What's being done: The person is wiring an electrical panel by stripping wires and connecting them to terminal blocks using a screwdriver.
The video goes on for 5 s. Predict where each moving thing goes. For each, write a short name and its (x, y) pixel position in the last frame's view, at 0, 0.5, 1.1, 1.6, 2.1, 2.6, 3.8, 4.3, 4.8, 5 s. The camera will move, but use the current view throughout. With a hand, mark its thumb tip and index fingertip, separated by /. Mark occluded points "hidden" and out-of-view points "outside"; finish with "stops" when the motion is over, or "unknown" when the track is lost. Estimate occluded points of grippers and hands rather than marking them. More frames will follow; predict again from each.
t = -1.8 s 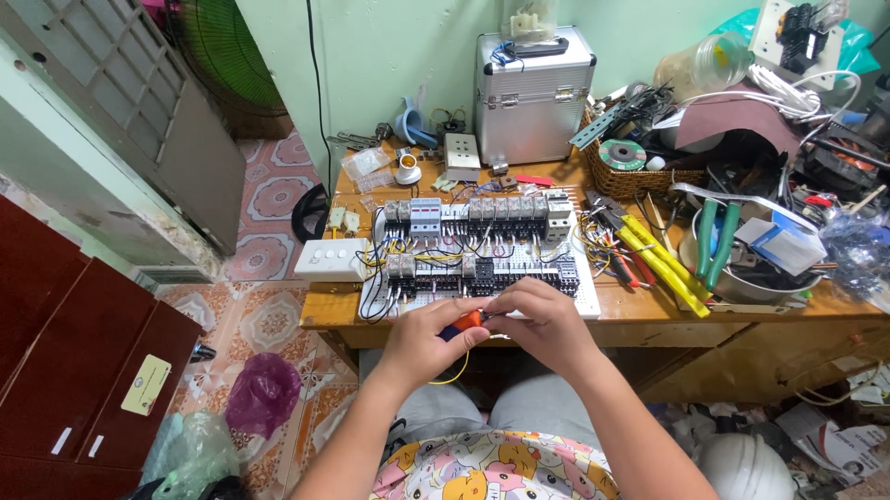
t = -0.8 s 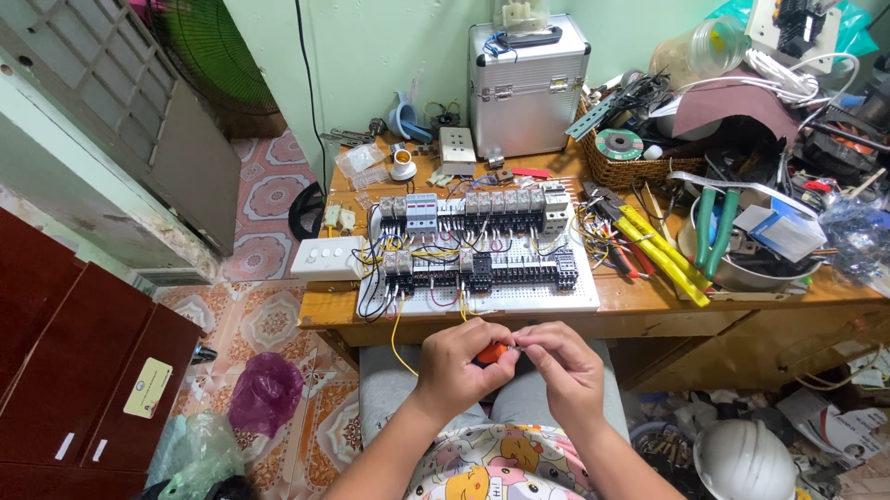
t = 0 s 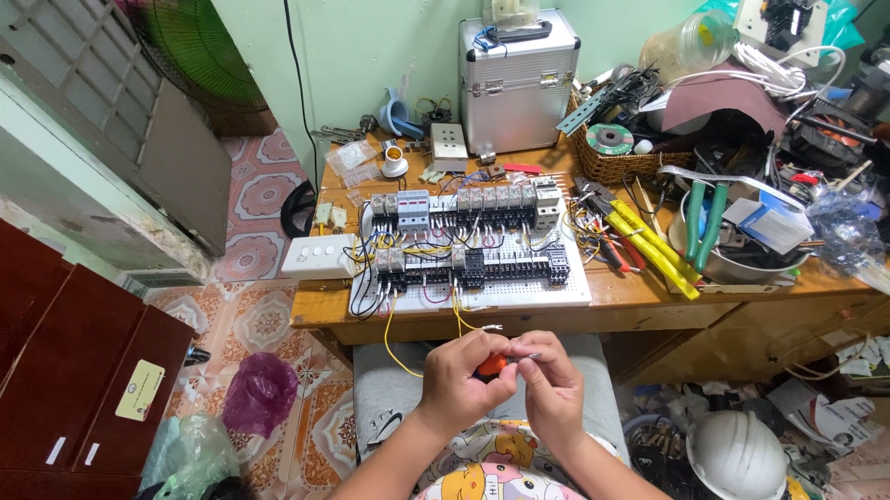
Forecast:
orange and blue screwdriver: (491, 365) (493, 368) (497, 371) (496, 392) (496, 384) (484, 364) (507, 391) (504, 355) (559, 336) (525, 362)
left hand: (511, 368)/(511, 352) (511, 372)/(515, 361) (509, 371)/(510, 369) (503, 388)/(505, 387) (504, 393)/(511, 361) (502, 361)/(508, 347) (517, 376)/(516, 379) (505, 373)/(506, 327) (488, 365)/(496, 343) (494, 347)/(508, 325)
right hand: (525, 363)/(517, 357) (522, 364)/(513, 358) (517, 365)/(511, 363) (512, 373)/(503, 378) (512, 358)/(496, 363) (509, 344)/(487, 345) (527, 355)/(518, 360) (512, 363)/(506, 328) (566, 310)/(535, 320) (522, 344)/(502, 342)

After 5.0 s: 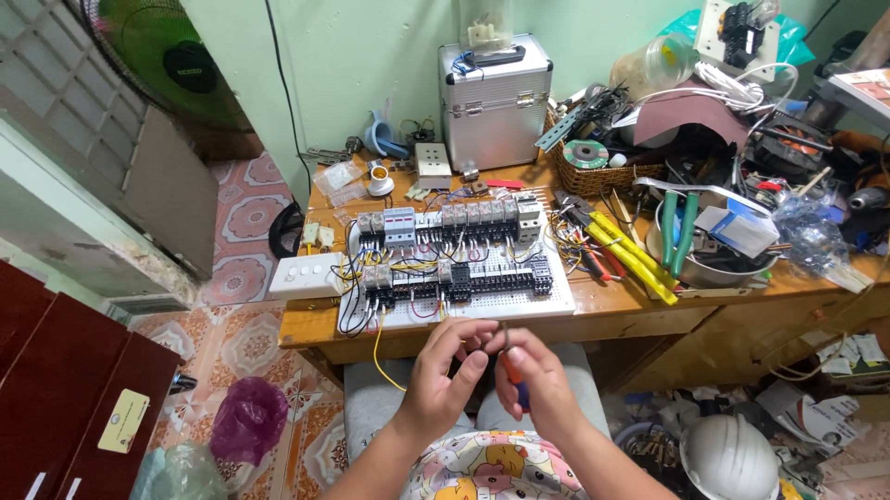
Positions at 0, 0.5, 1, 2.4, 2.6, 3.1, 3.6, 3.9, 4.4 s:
orange and blue screwdriver: (513, 369) (484, 406) (618, 279) (672, 163) (680, 201) (511, 390) (513, 332) (502, 351) (529, 326)
yellow-handled crimping pliers: (613, 244) (613, 244) (613, 244) (617, 132) (620, 117) (440, 322) (447, 382) (452, 386) (438, 394)
left hand: (481, 355)/(494, 333) (466, 353)/(483, 376) (406, 327)/(422, 349) (426, 353)/(442, 382) (440, 356)/(455, 368) (481, 363)/(442, 302) (459, 407)/(459, 352) (465, 394)/(470, 367) (442, 418)/(455, 373)
right hand: (509, 352)/(490, 351) (480, 379)/(465, 383) (585, 288)/(601, 264) (642, 174)/(660, 195) (645, 201)/(658, 227) (482, 411)/(493, 391) (517, 341)/(506, 329) (476, 355)/(476, 330) (513, 332)/(501, 309)

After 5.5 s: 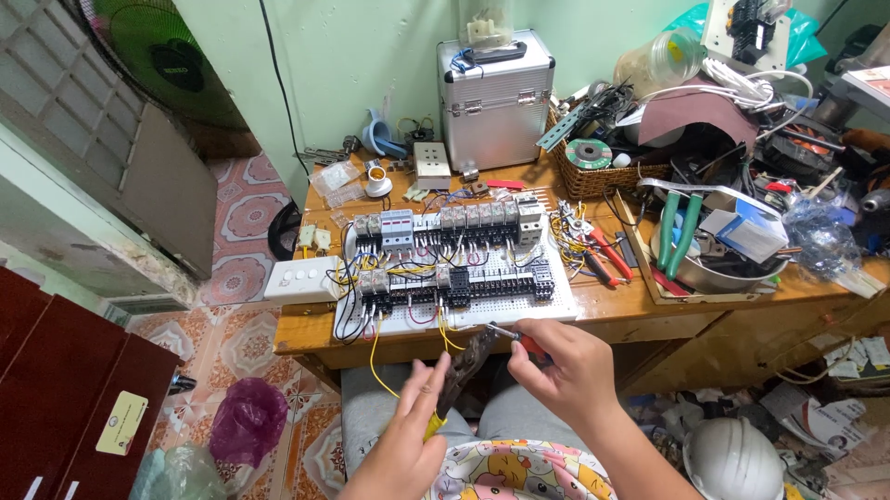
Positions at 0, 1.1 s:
left hand: (435, 432)/(447, 357) (446, 428)/(462, 377)

